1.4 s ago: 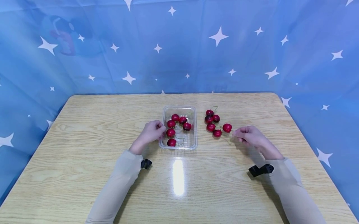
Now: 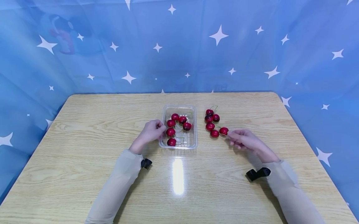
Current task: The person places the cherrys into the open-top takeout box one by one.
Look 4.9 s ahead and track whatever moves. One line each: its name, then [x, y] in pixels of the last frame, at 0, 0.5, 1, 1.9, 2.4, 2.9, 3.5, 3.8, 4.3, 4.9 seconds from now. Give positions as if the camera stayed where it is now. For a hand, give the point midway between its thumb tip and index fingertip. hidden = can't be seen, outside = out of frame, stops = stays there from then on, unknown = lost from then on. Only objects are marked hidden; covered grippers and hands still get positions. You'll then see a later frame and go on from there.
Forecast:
pair of red cherries: [219, 133] [217, 138] [216, 134] [207, 130] [198, 128] [190, 129] [185, 135] [186, 137] stops
right hand: [232, 136] [231, 141] [231, 139] [223, 133] [215, 132] [207, 132] [200, 135] [199, 136] [199, 135] [209, 125]

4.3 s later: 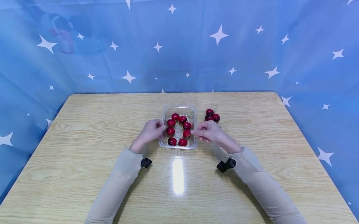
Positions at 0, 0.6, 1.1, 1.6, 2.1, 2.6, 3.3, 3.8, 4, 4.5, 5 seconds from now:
right hand: [200, 135] [209, 125] [217, 123] [222, 123] [224, 124] [223, 126] [221, 128] stops

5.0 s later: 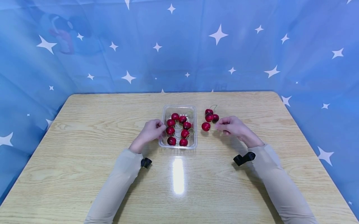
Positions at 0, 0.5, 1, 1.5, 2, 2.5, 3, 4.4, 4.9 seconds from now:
pair of red cherries: [208, 122] [205, 121] [201, 119] [194, 120] [184, 121] [180, 124] [178, 127] stops
right hand: [221, 128] [219, 126] [214, 125] [207, 124] [196, 125] [191, 126] [190, 126] [199, 117] [203, 115]

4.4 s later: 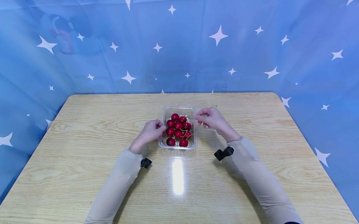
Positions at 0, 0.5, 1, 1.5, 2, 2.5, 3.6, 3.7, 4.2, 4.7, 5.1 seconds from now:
right hand: [199, 118] [203, 116] [207, 114] [212, 112] [216, 110] [218, 108] [220, 106] [220, 107] [222, 108] stops

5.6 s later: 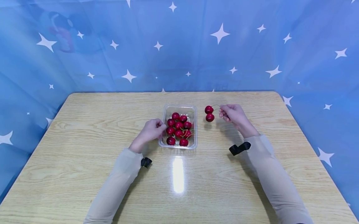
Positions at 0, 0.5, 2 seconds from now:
pair of red cherries: [209, 114] [206, 113] [187, 124]
right hand: [224, 109] [222, 108] [202, 119]

